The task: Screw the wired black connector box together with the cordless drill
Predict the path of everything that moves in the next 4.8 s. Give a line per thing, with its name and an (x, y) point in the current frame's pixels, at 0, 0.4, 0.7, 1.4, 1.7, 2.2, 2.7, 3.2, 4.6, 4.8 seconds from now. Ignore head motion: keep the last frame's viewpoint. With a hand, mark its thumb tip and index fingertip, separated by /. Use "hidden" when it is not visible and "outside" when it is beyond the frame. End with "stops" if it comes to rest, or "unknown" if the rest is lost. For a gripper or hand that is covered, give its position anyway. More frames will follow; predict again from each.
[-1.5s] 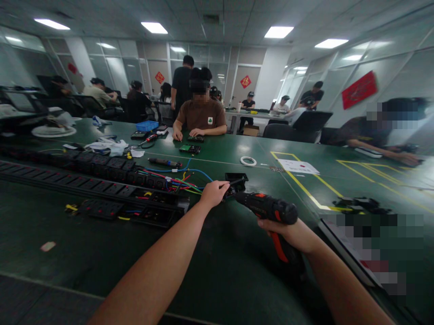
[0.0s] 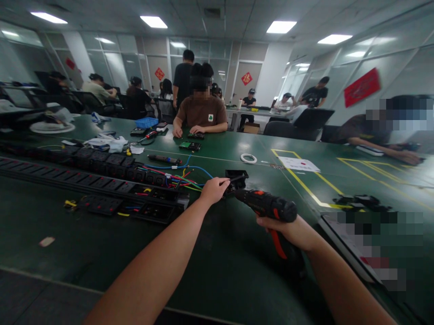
right hand: (257, 220)/(260, 220) (257, 219)/(260, 219) (258, 219)/(257, 213) (257, 218)/(255, 211) (257, 219)/(256, 212) (256, 220)/(260, 219) (258, 219)/(262, 218) (261, 217)/(264, 219) (262, 214)/(258, 211) (264, 213)/(258, 207)

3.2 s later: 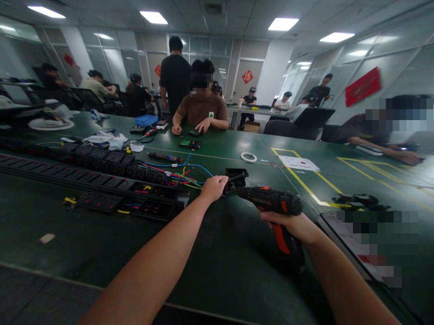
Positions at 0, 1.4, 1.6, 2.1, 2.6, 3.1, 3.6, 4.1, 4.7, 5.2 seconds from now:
right hand: (261, 215)/(264, 217) (262, 212)/(258, 209) (264, 211)/(258, 205) (266, 207)/(263, 186) (274, 205)/(277, 184) (278, 201)/(285, 190) (274, 205)/(282, 181) (267, 214)/(261, 215) (264, 215)/(263, 219) (264, 214)/(264, 219)

